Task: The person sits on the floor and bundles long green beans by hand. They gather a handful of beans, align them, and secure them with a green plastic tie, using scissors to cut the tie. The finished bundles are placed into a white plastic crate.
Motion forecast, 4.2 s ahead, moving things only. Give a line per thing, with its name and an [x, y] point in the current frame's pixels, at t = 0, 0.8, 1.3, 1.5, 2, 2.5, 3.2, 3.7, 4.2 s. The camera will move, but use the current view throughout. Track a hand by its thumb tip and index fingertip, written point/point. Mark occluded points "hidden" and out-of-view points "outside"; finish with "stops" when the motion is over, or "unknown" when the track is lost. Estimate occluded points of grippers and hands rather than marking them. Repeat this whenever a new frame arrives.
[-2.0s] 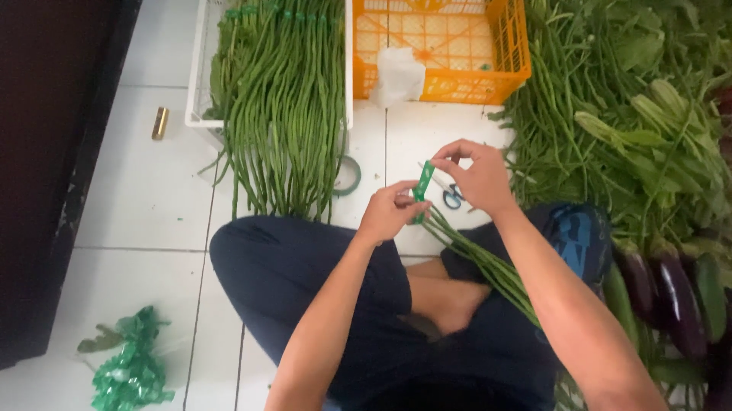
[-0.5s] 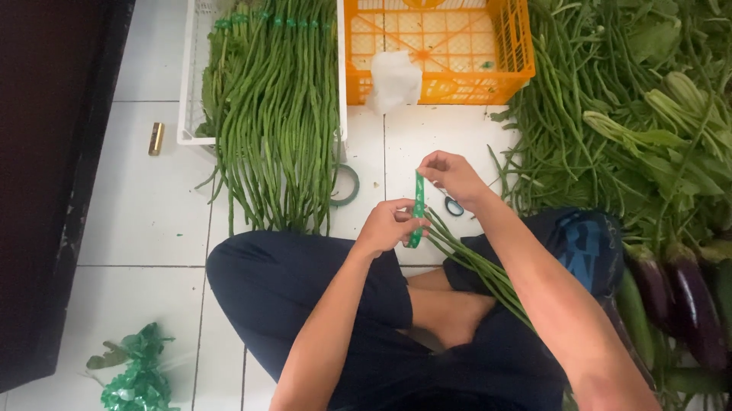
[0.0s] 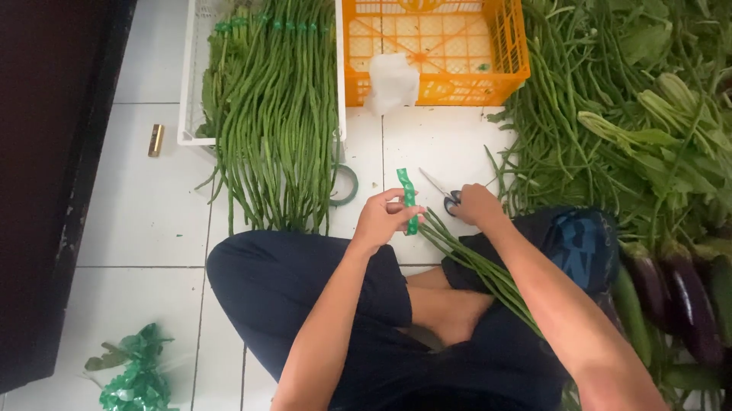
blue-handled scissors: [444, 193] [466, 201] [457, 199] [454, 205] [449, 208] [464, 177] [467, 176] stops
roll of green tape: [412, 220] [405, 221] [406, 223] [408, 226] [405, 229] [406, 227] [406, 223] [396, 209] [342, 181]
strip of green tape: [406, 185] [404, 186] [403, 188] [407, 191] [405, 194] [407, 199] [416, 189] [441, 168] [489, 177]
left hand: [417, 210]/[416, 195] [414, 211]/[413, 193] [418, 213]/[415, 193] [417, 217]/[417, 197] [416, 216]/[415, 195] [420, 224]/[414, 204] [418, 228]/[416, 209] [401, 222]/[394, 189] [358, 187]/[365, 171]
right hand: [452, 208]/[466, 202] [487, 209]/[482, 198] [479, 212]/[474, 200] [474, 213]/[471, 206] [469, 215]/[468, 205] [475, 205]/[477, 200] [420, 176]/[422, 174] [460, 157]/[464, 157] [508, 176]/[512, 177]

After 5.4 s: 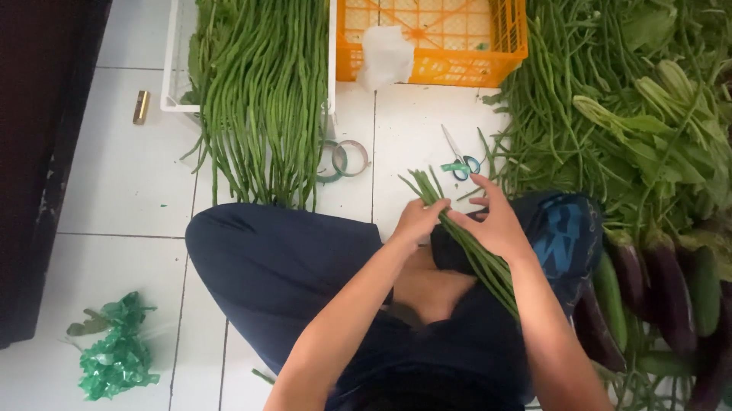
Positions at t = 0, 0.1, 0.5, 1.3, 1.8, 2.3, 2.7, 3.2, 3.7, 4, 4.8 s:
bundle of long green beans: [475, 253] [475, 256] [457, 241] [452, 242] [452, 238] [463, 259] [463, 262] [461, 266] [431, 236] [440, 259] [441, 261]
strip of green tape: [454, 167] [448, 172] hidden hidden hidden [443, 172] [444, 167] [438, 171] [429, 176] [424, 179] [432, 206]
left hand: [452, 201]/[440, 208] [448, 190]/[450, 196] [437, 175]/[430, 201] [420, 172]/[429, 201] [442, 199]/[434, 191] [430, 221]/[425, 191] [436, 212]/[428, 192] [412, 176]/[409, 208] [397, 162]/[398, 197] [404, 176]/[388, 198] [418, 192]/[402, 193]
right hand: [449, 211]/[475, 178] [441, 225]/[468, 183] [428, 251]/[444, 199] [414, 253]/[438, 205] [423, 243]/[443, 207] [441, 226]/[463, 182] [445, 227]/[470, 164] [418, 247]/[454, 172] [410, 240]/[425, 197] [424, 221]/[450, 173] [447, 198]/[454, 174]

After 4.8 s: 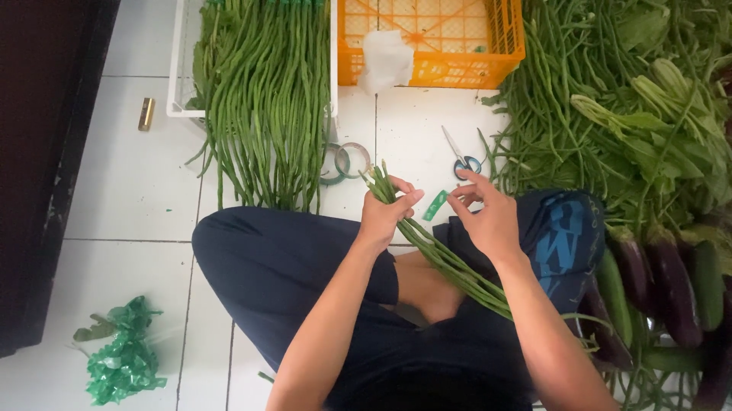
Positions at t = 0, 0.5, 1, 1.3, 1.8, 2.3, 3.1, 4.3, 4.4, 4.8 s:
bundle of long green beans: [446, 260] [447, 258] [448, 270] [452, 272] [454, 273] [454, 273] [453, 272] [439, 247] [437, 247] [431, 247]
strip of green tape: [436, 205] [439, 193] hidden hidden hidden hidden hidden [410, 199] [408, 200] [403, 196]
left hand: [422, 192]/[406, 193] [403, 179]/[400, 194] [383, 169]/[396, 199] [402, 177]/[409, 204] [412, 184]/[413, 190] [402, 176]/[402, 211] [387, 172]/[395, 208] [374, 162]/[384, 195] stops
right hand: [451, 198]/[458, 174] [454, 191]/[453, 189] [396, 239]/[406, 195] [403, 237]/[405, 213] [414, 235]/[414, 218] [415, 238]/[412, 223] [408, 237]/[407, 219] [418, 201]/[430, 186] [414, 200]/[425, 186] [409, 197]/[420, 184]

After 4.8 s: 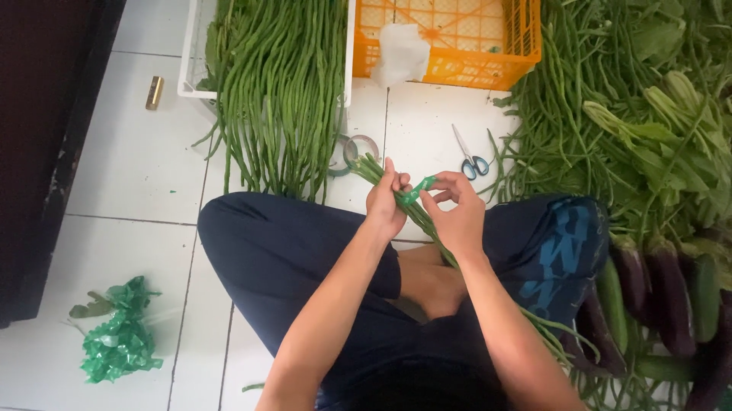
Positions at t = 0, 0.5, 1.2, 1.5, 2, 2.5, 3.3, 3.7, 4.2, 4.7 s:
bundle of long green beans: [440, 244] [428, 229] [421, 208] [420, 209] [418, 208] [442, 252] [442, 254] stops
strip of green tape: [416, 191] [413, 192] [410, 189] [409, 188] [414, 187] [414, 194] [408, 208] [405, 207] stops
left hand: [383, 157]/[393, 190] [380, 157]/[392, 190] [381, 154]/[393, 189] [381, 156]/[392, 192] [393, 155]/[397, 194] [413, 164]/[412, 202] [415, 171]/[408, 205] [404, 164]/[402, 200] stops
right hand: [423, 193]/[434, 180] [417, 195]/[429, 183] [401, 200]/[423, 176] [401, 201]/[423, 175] [399, 202]/[427, 172] [395, 204]/[420, 178] [394, 215]/[409, 187] [397, 222]/[407, 206] [397, 218]/[411, 230] [399, 208]/[415, 231]

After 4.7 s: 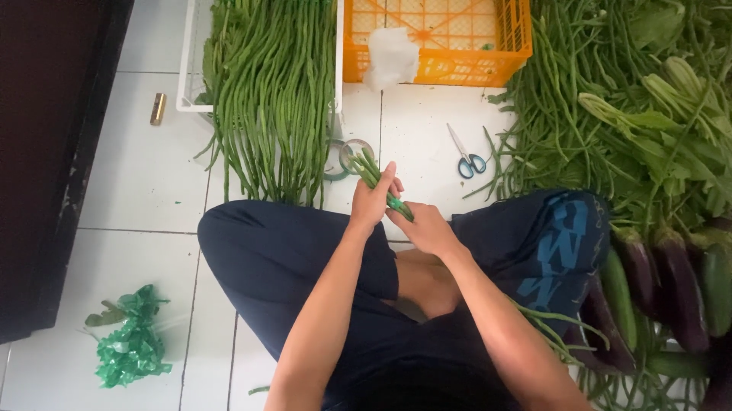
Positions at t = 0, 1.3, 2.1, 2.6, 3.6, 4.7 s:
bundle of long green beans: [439, 258] [445, 257] [446, 257] [447, 257] [443, 258] [467, 251]
strip of green tape: [396, 203] [409, 194] stops
left hand: [392, 165]/[395, 199] [413, 199]/[402, 195] [405, 197]/[403, 191] [403, 202]/[401, 192] [399, 198]/[406, 179] [402, 195]/[386, 197]
right hand: [392, 210]/[409, 231] [409, 204]/[418, 224] [413, 206]/[421, 223] [411, 203]/[420, 220] [415, 205]/[420, 220] [416, 208]/[420, 213]

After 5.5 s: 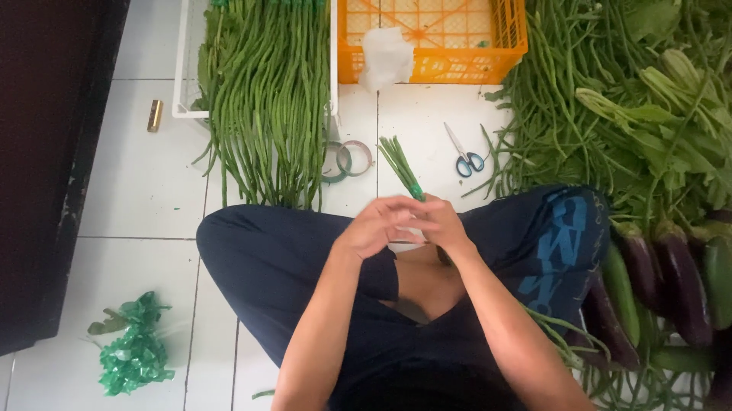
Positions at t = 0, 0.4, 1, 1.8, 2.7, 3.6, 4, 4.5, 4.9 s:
bundle of long green beans: [444, 256] [442, 262] [442, 269] [404, 298] hidden [113, 210] [147, 174] [193, 113] [229, 86]
strip of green tape: [415, 191] [392, 202] [384, 213] [366, 238] hidden hidden hidden hidden hidden
left hand: [411, 214]/[424, 206] [418, 198]/[430, 188] [410, 196]/[433, 223] [362, 243]/[375, 222] unknown
right hand: [411, 209]/[418, 216] [400, 224]/[396, 230] [394, 235]/[388, 227] [347, 271]/[361, 273] outside [203, 200]/[190, 190] [217, 212]/[231, 203] [412, 160]/[411, 155] [408, 164]/[409, 160]

